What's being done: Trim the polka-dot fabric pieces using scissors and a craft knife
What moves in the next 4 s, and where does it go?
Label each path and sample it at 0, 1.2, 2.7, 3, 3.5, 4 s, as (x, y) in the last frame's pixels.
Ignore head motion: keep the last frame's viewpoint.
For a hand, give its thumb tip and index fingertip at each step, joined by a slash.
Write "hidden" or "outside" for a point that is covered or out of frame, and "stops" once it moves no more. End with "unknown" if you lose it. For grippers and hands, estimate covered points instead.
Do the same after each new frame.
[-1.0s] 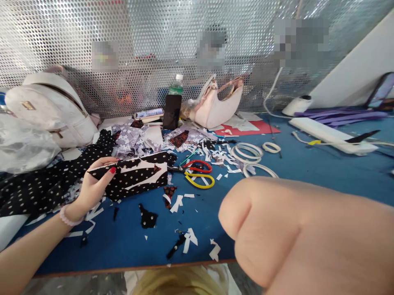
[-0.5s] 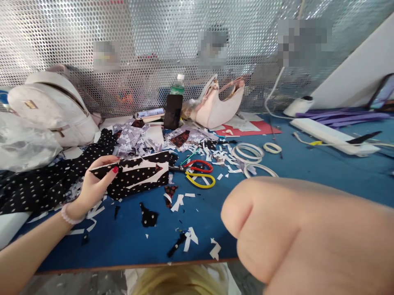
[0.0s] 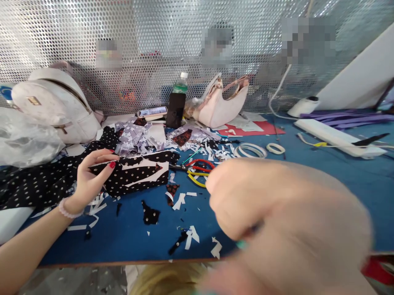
left hand: (114, 162)/(112, 155) (114, 176)/(128, 175) (111, 178)/(121, 171) (113, 184)/(125, 172) (110, 177)/(123, 171) (114, 175)/(127, 168)
right hand: (223, 210)/(180, 221) (147, 165)/(143, 167) (148, 163)/(144, 165) (142, 164)/(144, 164) (145, 160)/(142, 163) (146, 160)/(142, 164)

